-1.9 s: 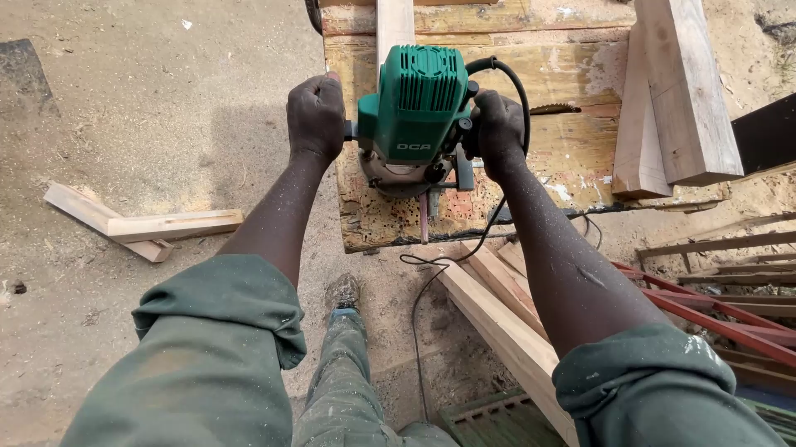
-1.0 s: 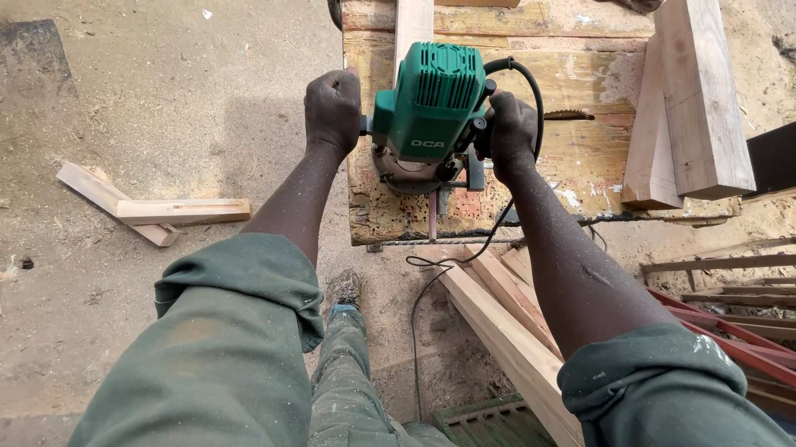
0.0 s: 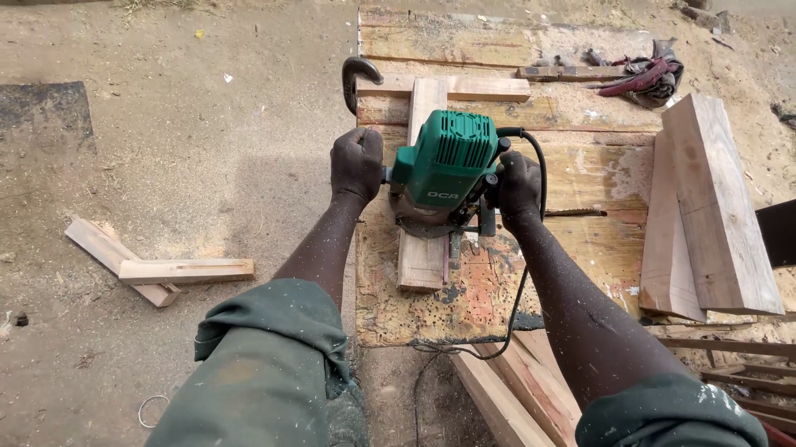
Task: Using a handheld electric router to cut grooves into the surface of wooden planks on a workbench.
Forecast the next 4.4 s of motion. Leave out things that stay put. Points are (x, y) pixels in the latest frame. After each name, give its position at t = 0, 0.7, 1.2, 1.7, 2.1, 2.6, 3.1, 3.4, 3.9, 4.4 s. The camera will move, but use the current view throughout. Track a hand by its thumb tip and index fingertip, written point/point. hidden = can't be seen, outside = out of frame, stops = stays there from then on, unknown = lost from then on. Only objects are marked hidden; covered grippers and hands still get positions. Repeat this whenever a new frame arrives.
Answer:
green electric router: (445, 171) (440, 130) (439, 118) (443, 110) (442, 107) (436, 103) (436, 167) (435, 232) (438, 249) (439, 243)
left hand: (373, 132)/(377, 153) (370, 91)/(380, 110) (360, 86)/(372, 106) (375, 81)/(381, 96) (366, 76)/(375, 95) (365, 68)/(377, 88) (362, 129)/(376, 143) (353, 191)/(363, 208) (353, 203)/(350, 225) (358, 203)/(365, 219)
right hand: (502, 155)/(499, 172) (488, 117)/(485, 127) (483, 101)/(489, 103) (478, 97)/(474, 93) (484, 93)/(486, 93) (480, 88)/(483, 93) (484, 153)/(480, 161) (496, 212)/(490, 227) (508, 230)/(500, 253) (505, 231)/(496, 248)

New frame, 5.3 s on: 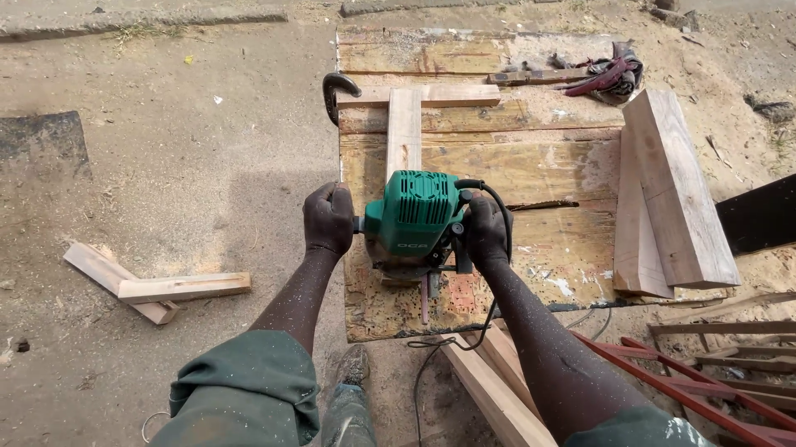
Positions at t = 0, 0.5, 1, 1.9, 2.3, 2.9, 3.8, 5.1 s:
green electric router: (415, 223) (415, 185) (418, 152) (419, 121) (415, 111) (414, 107) (412, 196) (413, 235)
left hand: (342, 189)/(347, 209) (345, 153)/(352, 174) (350, 121)/(354, 140) (354, 91)/(359, 111) (349, 82)/(357, 99) (345, 80)/(358, 91) (321, 160)/(331, 180) (333, 191)/(329, 213)
right hand: (477, 197)/(470, 216) (468, 165)/(463, 182) (464, 134)/(462, 154) (464, 106)/(461, 123) (457, 98)/(459, 112) (453, 95)/(453, 102) (467, 182)/(466, 193) (456, 218)/(454, 231)

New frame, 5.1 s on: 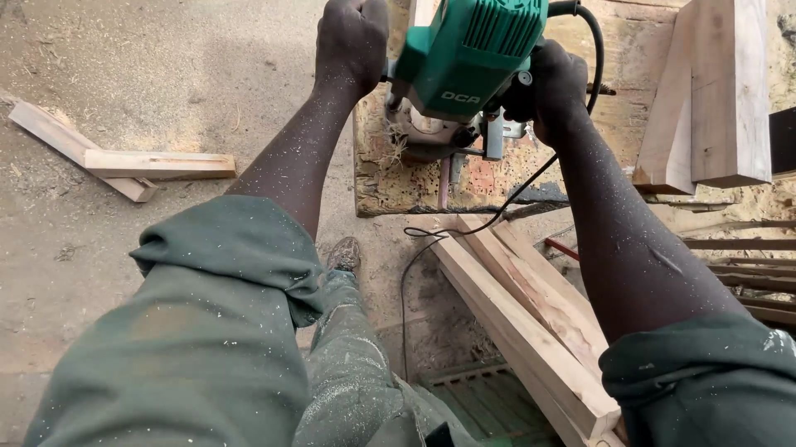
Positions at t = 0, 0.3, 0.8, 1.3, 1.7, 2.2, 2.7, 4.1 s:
green electric router: (466, 68) (466, 65) (459, 83) (455, 78) (452, 69) (444, 82) (448, 29) (431, 95)
left hand: outside/(364, 29) (369, 6)/(363, 32) (363, 20)/(361, 48) (360, 27)/(364, 54) (363, 17)/(364, 43) (355, 29)/(358, 57) outside/(374, 1) (342, 32)/(349, 58)
right hand: (525, 46)/(517, 66) (537, 51)/(533, 70) (538, 66)/(538, 85) (533, 61)/(527, 90) (526, 54)/(521, 79) (522, 72)/(509, 98) (520, 21)/(505, 42) (512, 75)/(496, 92)

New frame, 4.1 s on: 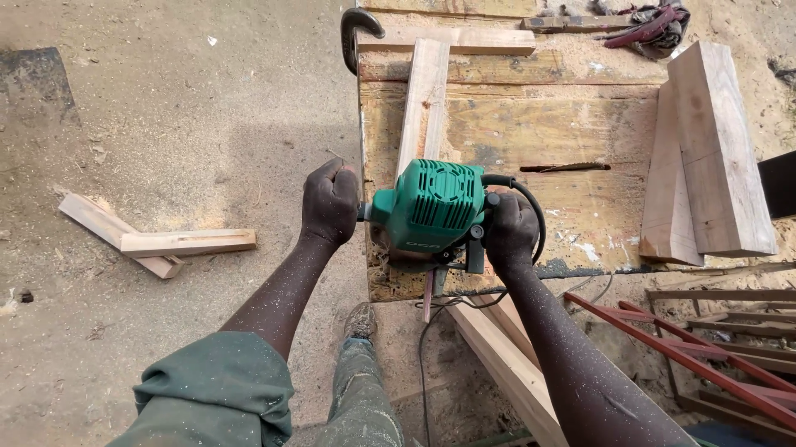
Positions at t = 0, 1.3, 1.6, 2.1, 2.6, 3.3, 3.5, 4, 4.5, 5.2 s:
green electric router: (429, 215) (439, 70) (440, 54) (446, 43) (445, 100) (431, 183) (428, 183) (431, 204) (432, 185) (446, 80)
left hand: (347, 174)/(355, 191) (373, 33)/(378, 52) (378, 19)/(384, 36) outside/(386, 14) (360, 56)/(355, 78) (342, 136)/(344, 158) (339, 141)/(347, 159) (348, 154)/(347, 172) (347, 140)/(355, 157) (375, 35)/(378, 54)
right hand: (501, 192)/(489, 204) (498, 57)/(487, 75) (500, 42)/(489, 61) (506, 26)/(494, 47) (513, 91)/(506, 112) (482, 169)/(478, 197) (475, 184)/(471, 201) (474, 199)/(471, 221) (496, 182)/(490, 187) (505, 74)/(497, 87)

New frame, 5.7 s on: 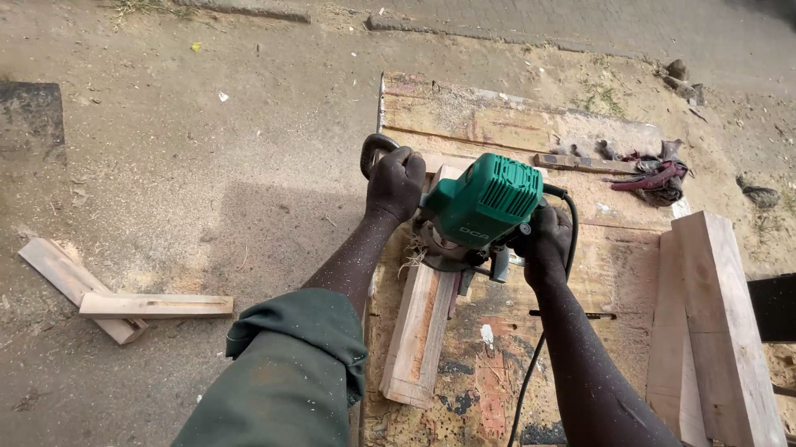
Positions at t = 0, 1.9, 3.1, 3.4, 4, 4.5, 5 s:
green electric router: (480, 211) outside (493, 321) (492, 325) (479, 339) (477, 320) (481, 318)
wooden plank with a routed groove: (425, 304) (442, 305) (430, 380) stops
left hand: (416, 155)/(415, 173) (489, 265)/(470, 238) (409, 254)/(417, 260) (413, 259)/(414, 255) (407, 299)/(412, 297) (410, 270)/(405, 284) (412, 261)/(406, 278)
right hand: (539, 210)/(535, 220) outside (549, 303)/(544, 321) (557, 316)/(547, 330) (546, 338)/(538, 354) (540, 319)/(533, 335) (541, 327)/(540, 339)

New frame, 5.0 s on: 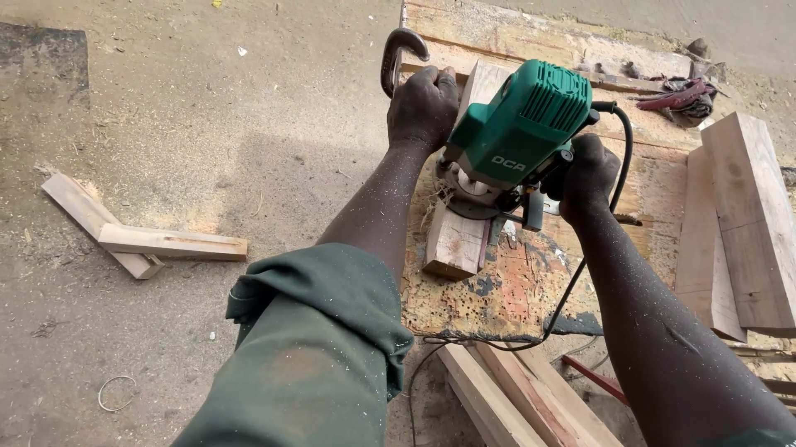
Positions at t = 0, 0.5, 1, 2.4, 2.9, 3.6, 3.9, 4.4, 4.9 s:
green electric router: (515, 137) (511, 133) (515, 130) (517, 203) (509, 201) (510, 175) (511, 157) (512, 141) (517, 138)
left hand: (446, 72)/(438, 98) (446, 66)/(443, 90) (450, 63)/(445, 88) (429, 130)/(424, 156) (426, 130)/(418, 156) (433, 107)/(424, 131) (439, 93)/(431, 116) (445, 76)/(441, 96) (444, 80)/(448, 96)
right hand: (577, 142)/(575, 159) (573, 137)/(569, 143) (575, 134)/(570, 142) (598, 205)/(588, 224) (587, 203)/(580, 224) (583, 172)/(575, 191) (580, 158)/(573, 175) (566, 139)/(561, 145) (564, 135)/(564, 140)

